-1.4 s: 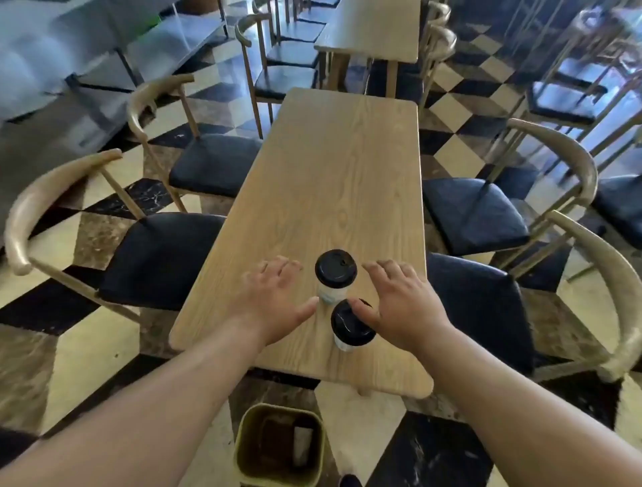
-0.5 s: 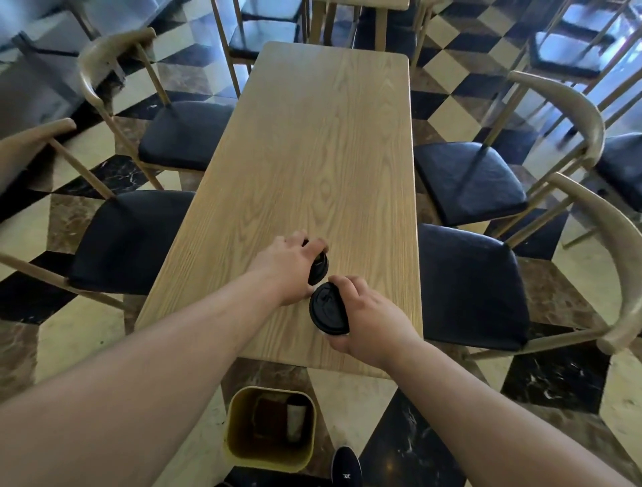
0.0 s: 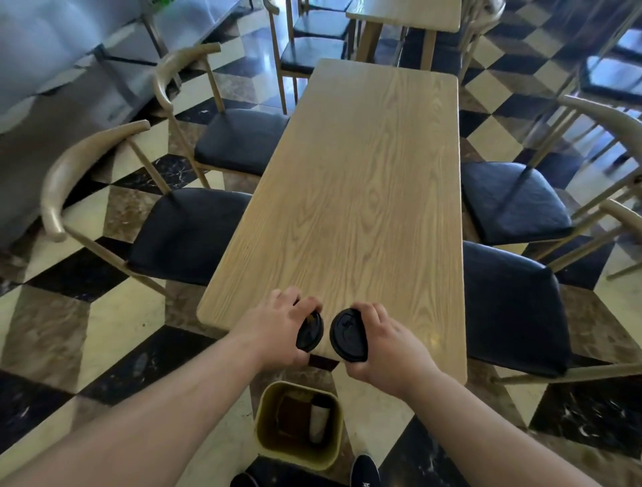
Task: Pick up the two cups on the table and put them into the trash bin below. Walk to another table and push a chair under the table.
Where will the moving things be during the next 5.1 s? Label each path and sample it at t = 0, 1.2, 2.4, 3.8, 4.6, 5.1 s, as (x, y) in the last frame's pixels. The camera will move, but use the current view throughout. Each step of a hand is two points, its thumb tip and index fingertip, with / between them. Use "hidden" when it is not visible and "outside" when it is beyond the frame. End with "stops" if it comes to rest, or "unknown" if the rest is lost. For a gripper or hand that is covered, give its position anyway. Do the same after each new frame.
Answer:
paper cup with black lid: (307, 330) (260, 432) hidden hidden hidden hidden
paper cup with black lid: (350, 335) (302, 431) hidden hidden hidden hidden
left hand: (310, 353)/(318, 303) (264, 452)/(272, 392) outside outside outside outside
right hand: (344, 359)/(354, 301) (299, 458)/(300, 390) outside outside outside outside/(53, 4)

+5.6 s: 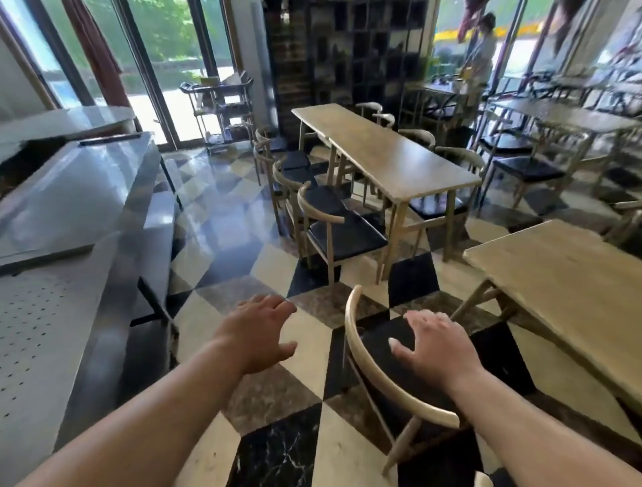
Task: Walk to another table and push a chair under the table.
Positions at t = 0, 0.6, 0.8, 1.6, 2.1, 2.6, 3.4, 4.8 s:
wooden chair with black seat: (406, 372) (406, 372) (406, 372) (404, 371) (426, 368) (459, 365) (485, 362) (503, 350)
left hand: (303, 340)/(297, 302) (348, 310)/(360, 287) (358, 311)/(370, 296) (345, 325)/(352, 324) (371, 318)/(378, 319) (410, 317)/(416, 317) (446, 311)/(452, 310) (465, 313)/(483, 302)
right hand: (389, 336)/(405, 315) (410, 330)/(430, 343) (416, 332)/(429, 350) (363, 371)/(377, 380) (394, 369)/(408, 373) (444, 366)/(457, 371) (483, 361)/(497, 363) (504, 354)/(532, 346)

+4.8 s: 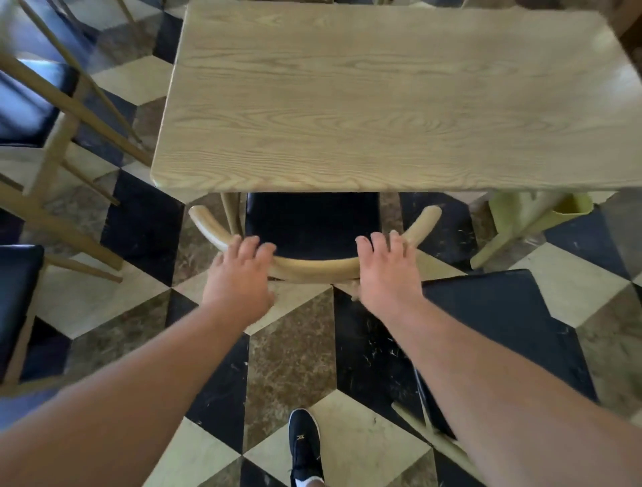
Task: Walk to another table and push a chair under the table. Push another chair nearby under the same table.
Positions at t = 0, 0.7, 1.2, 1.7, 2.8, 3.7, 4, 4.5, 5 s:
wooden chair with black seat: (313, 236) (329, 239) stops
wooden chair with black seat: (507, 341) (507, 341) (490, 360) (485, 358) (476, 268) (480, 245) (483, 247) (483, 244) (488, 237)
left hand: (268, 290)/(267, 245) outside outside outside (510, 349)/(509, 335) (499, 273)/(497, 267) (495, 273)/(495, 270) (503, 272)/(499, 263) (404, 252)/(400, 239)
right hand: (353, 287)/(362, 244) outside outside outside (622, 360)/(621, 346) (596, 283)/(600, 273) (599, 285)/(593, 277) (601, 287)/(599, 277) (467, 253)/(483, 242)

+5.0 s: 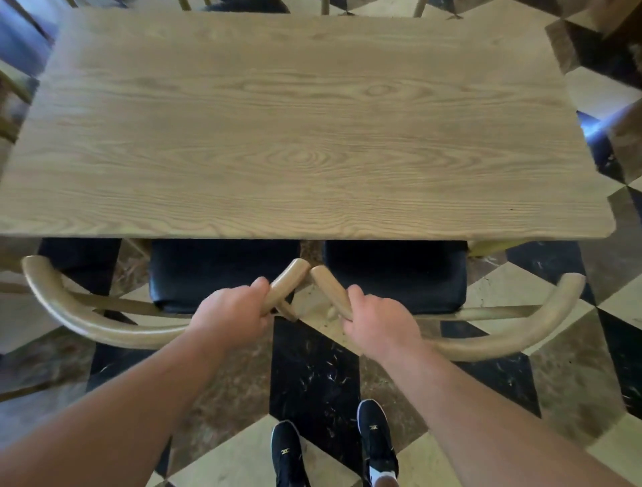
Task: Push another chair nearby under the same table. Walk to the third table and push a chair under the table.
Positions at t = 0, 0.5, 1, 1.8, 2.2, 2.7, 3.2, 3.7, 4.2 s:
wooden chair with black seat: (216, 279) (212, 279) (212, 279) (209, 280) (184, 292) stops
wooden chair with black seat: (399, 279) (389, 278) (388, 280) (394, 281) (436, 291) stops
left hand: (266, 312)/(259, 300) (260, 311)/(258, 300) (258, 311)/(259, 299) (261, 322)/(255, 306) (332, 250)/(309, 185) unknown
right hand: (338, 316)/(355, 304) (342, 315)/(356, 304) (343, 315)/(356, 307) (342, 316)/(357, 305) (404, 260)/(438, 200) unknown

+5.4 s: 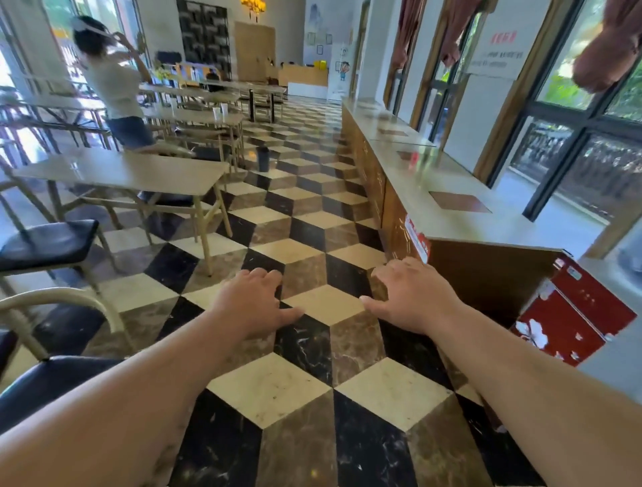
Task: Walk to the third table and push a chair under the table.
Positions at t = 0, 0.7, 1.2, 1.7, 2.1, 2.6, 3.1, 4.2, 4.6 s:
wooden chair with black seat: (55, 377) (55, 377) (55, 377) (55, 377) (55, 377) (55, 377) (55, 377) (20, 413) outside
left hand: (307, 309)/(282, 275) (196, 252)/(166, 243) (151, 220)/(115, 221) (58, 201)/(21, 214) outside outside (29, 278)/(22, 307) (82, 331)/(79, 335) (62, 353)/(57, 358)
right hand: (360, 296)/(374, 276) (226, 230)/(236, 223) (175, 191)/(175, 186) (72, 175)/(72, 173) outside outside outside (23, 322)/(10, 330) outside

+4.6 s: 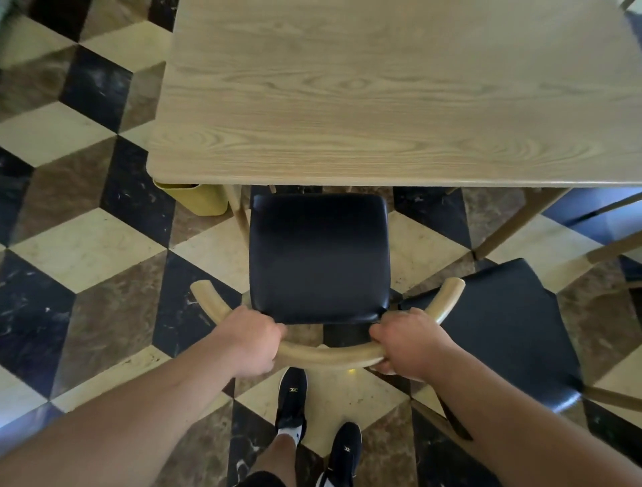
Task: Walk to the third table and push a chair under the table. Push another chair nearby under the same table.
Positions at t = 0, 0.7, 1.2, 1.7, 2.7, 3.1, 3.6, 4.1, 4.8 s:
wooden chair with black seat: (320, 264) (320, 241) (321, 243) (320, 239) (345, 227) stops
wooden chair with black seat: (507, 336) (507, 336) (507, 336) (507, 336) (507, 336) (507, 336) (484, 321) (469, 272) (475, 241)
left hand: (271, 355)/(271, 345) (274, 269)/(274, 263) (269, 267)/(275, 265) (269, 267)/(278, 268) outside outside (592, 484)/(583, 451) (520, 369)/(518, 352) (499, 276)/(507, 271)
right hand: (373, 360)/(378, 340) (365, 278)/(371, 263) (381, 270)/(372, 269) (380, 272)/(373, 271) outside outside outside/(639, 455) (600, 386)/(588, 377) (582, 299)/(572, 291)

